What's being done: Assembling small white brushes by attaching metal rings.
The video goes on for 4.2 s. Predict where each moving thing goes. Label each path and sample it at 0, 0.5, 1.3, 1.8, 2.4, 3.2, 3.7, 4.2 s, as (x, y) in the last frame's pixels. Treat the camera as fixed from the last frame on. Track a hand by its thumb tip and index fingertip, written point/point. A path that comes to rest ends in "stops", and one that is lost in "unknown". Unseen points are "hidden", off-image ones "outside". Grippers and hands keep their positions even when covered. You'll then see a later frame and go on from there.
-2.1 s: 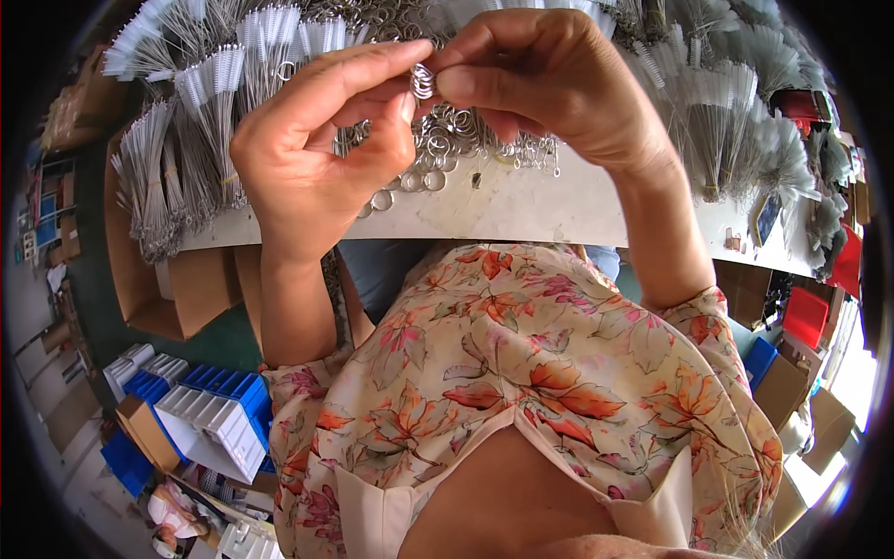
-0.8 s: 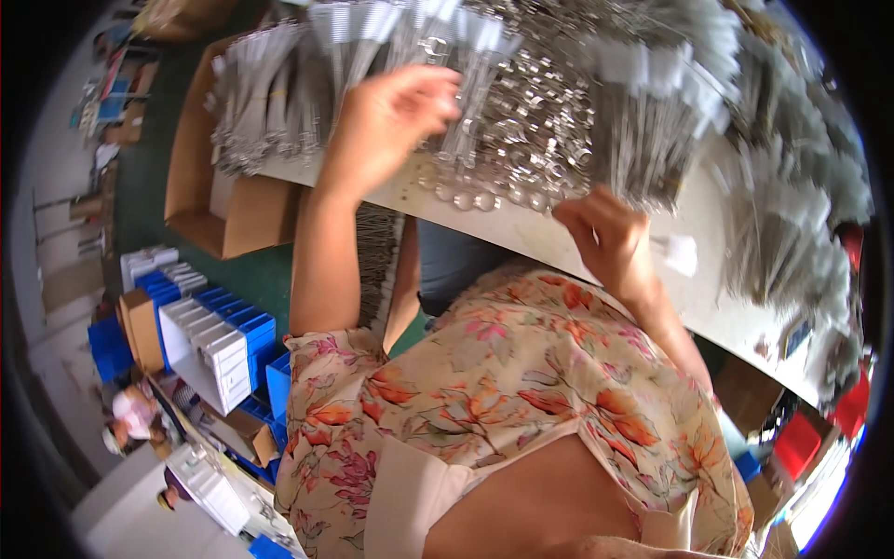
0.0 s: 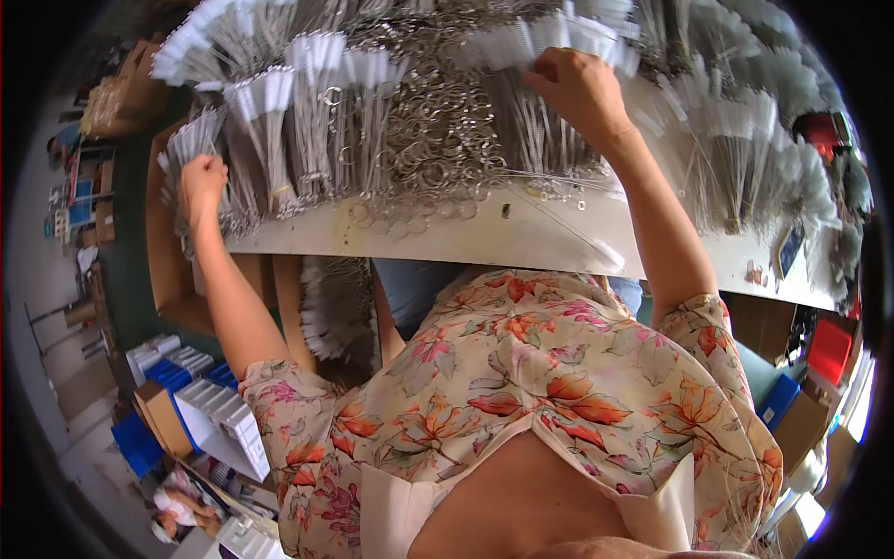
bunch of thin white wire brushes: (559, 210) (559, 210) (559, 210) (559, 210) (559, 210) (559, 210) (558, 194) (568, 193)
bunch of wide white wire brushes: hidden hidden hidden hidden (414, 226) (530, 187) (706, 268) (539, 194)
left hand: (215, 157)/(216, 166) (336, 102)/(326, 108) (285, 77)/(298, 65) (326, 86)/(351, 84) (504, 92)/(511, 80) (522, 199)/(515, 171) (482, 159)/(467, 161) (466, 156)/(484, 143)
right hand: (530, 75)/(541, 68) (755, 56)/(733, 61) (822, 145)/(811, 143) (818, 164)/(816, 165) (569, 67)/(529, 74) (527, 186)/(525, 209) (635, 232)/(635, 227) (521, 197)/(512, 187)

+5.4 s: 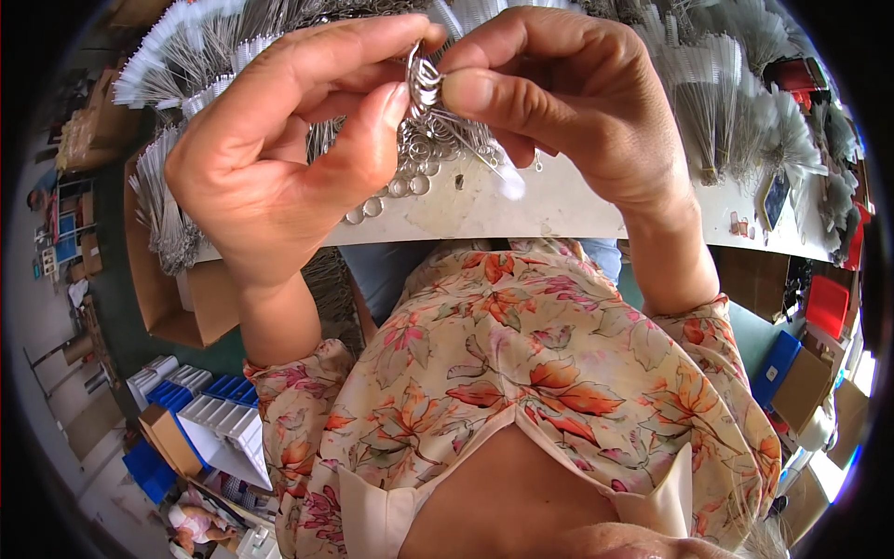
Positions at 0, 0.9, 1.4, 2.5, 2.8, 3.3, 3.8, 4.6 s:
bunch of thin white wire brushes: (468, 140) (456, 112) (421, 91) (202, 343) hidden hidden hidden hidden
silver split ring: (415, 73) (399, 60) (387, 21) hidden hidden hidden hidden hidden
bunch of wide white wire brushes: (475, 140) (463, 105) (430, 79) (212, 331) hidden hidden hidden hidden
left hand: (365, 90)/(393, 12) (380, 43)/(382, 13) (344, 10)/(388, 13) (133, 326)/(143, 315) (291, 283)/(291, 282) (363, 313)/(360, 313) (209, 179)/(231, 162) (189, 58)/(183, 61)
right hand: (466, 74)/(443, 74) (455, 65)/(437, 62) (453, 51)/(441, 52) (420, 242)/(412, 237) (414, 244)/(407, 240) (412, 240)/(411, 236) (450, 167)/(442, 163) outside

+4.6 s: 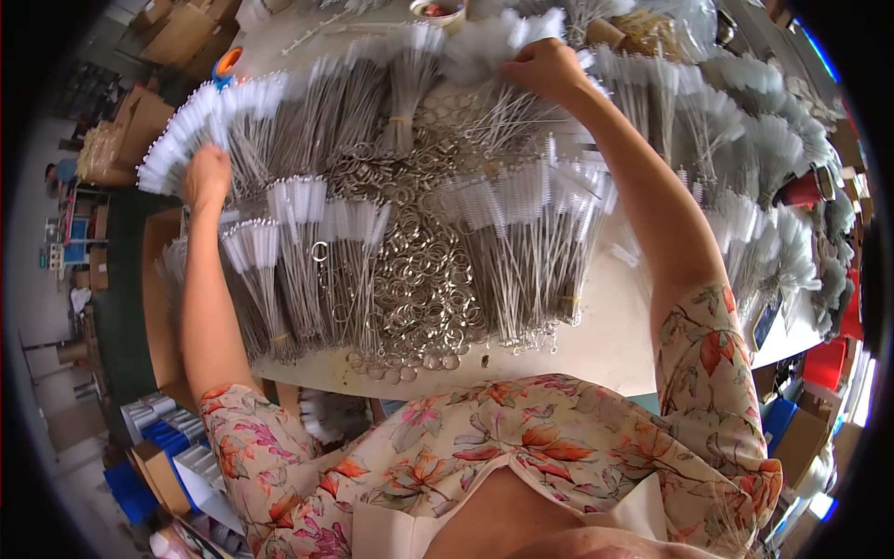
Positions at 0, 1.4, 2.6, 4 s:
bunch of thin white wire brushes: hidden hidden (469, 214) (671, 321)
left hand: (222, 152)/(215, 152) (288, 177)/(302, 169) (562, 259)/(561, 248) (429, 286)/(418, 284)
right hand: (505, 67)/(519, 68) (720, 76)/(718, 78) (638, 252)/(606, 226) (577, 345)/(580, 341)

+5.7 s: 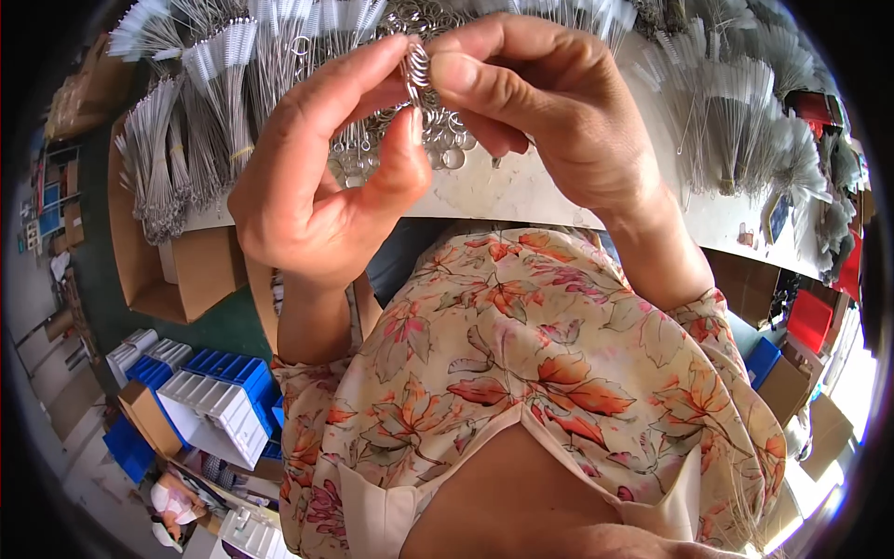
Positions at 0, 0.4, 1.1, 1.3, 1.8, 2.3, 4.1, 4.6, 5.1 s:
bunch of thin white wire brushes: (430, 81) (431, 114) (543, 171) stops
silver split ring: (412, 77) (410, 90) (448, 195) (448, 195) (448, 195) (448, 195) hidden hidden hidden
bunch of wide white wire brushes: hidden hidden hidden hidden hidden hidden (547, 184) (515, 98) (603, 209)
left hand: (388, 110)/(364, 41) (392, 90)/(392, 36) (337, 46)/(327, 56) (212, 50)/(220, 44) (181, 132)/(181, 144) (159, 137)/(157, 146) (581, 95)/(594, 77) (589, 200)/(591, 11) (550, 208)/(545, 174)
right hand: (454, 61)/(436, 70) (452, 116)/(445, 110) (521, 25)/(534, 16) (542, 11)/(550, 14) (724, 76)/(722, 77) (710, 98)/(714, 108) (605, 28)/(565, 27) (533, 102)/(517, 119) (616, 199)/(601, 205)

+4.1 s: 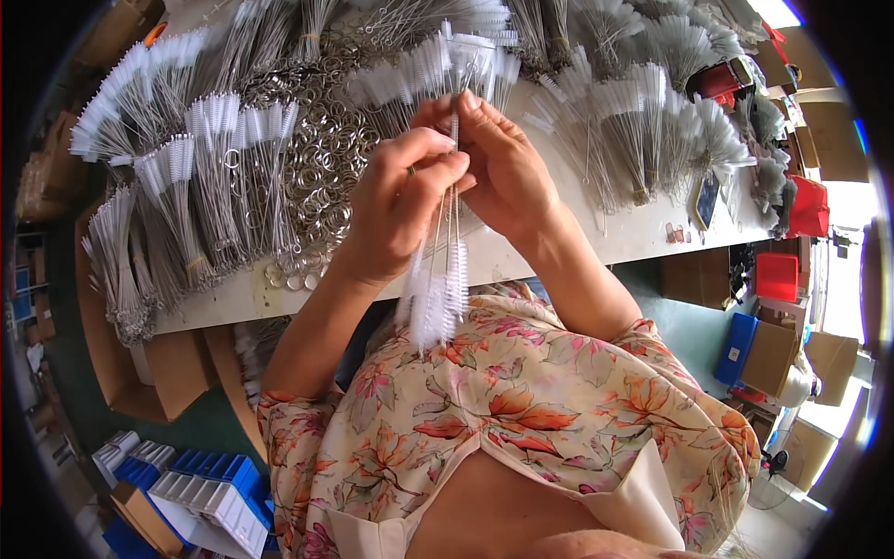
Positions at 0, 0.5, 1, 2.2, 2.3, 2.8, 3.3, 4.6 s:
bunch of thin white wire brushes: (453, 239) (453, 239) (453, 239) (377, 227) (379, 232) (404, 211) (401, 203) (192, 347)
silver split ring: hidden hidden hidden (373, 226) (374, 220) (370, 171) (382, 168) (152, 315)
bunch of wide white wire brushes: (439, 259) (392, 196) (500, 264) (400, 242) (407, 247) (409, 220) (415, 208) (189, 381)
left hand: (452, 172)/(457, 155) (447, 273)/(429, 106) (443, 279)/(430, 253) (352, 231)/(373, 203) (356, 231)/(375, 195) (348, 192)/(351, 139) (369, 165)/(368, 148) (136, 320)/(154, 305)
right hand: (466, 101)/(432, 112) (404, 197)/(398, 212) (509, 252)/(499, 260) (404, 244)/(401, 246) (412, 238)/(404, 241) (397, 178)/(390, 174) (421, 177)/(409, 170) (338, 259)/(331, 248)

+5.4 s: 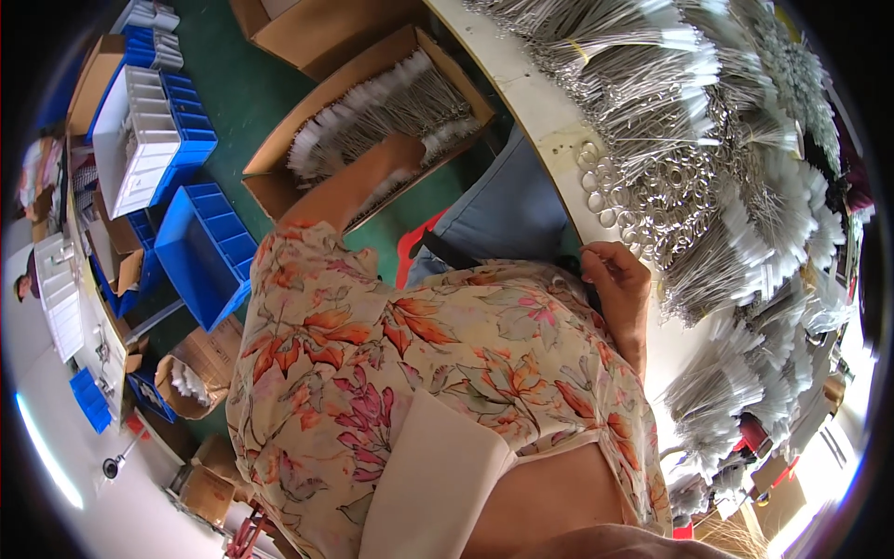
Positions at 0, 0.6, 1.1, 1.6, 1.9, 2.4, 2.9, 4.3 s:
bunch of assorted white wire brushes: hidden hidden hidden hidden hidden hidden (791, 91) (679, 349)
left hand: (414, 166)/(409, 158) (716, 54)/(712, 59) outside (731, 25)/(718, 12) (687, 9)/outside (727, 21)/(719, 14) (776, 77)/(771, 74) (722, 351)/(738, 359)
right hand: (586, 258)/(585, 249) (695, 286)/(695, 275) (789, 281)/(787, 272) (789, 199)/(784, 208) (841, 294)/(834, 284) (776, 280)/(778, 282) (811, 325)/(807, 324) (736, 374)/(731, 350)

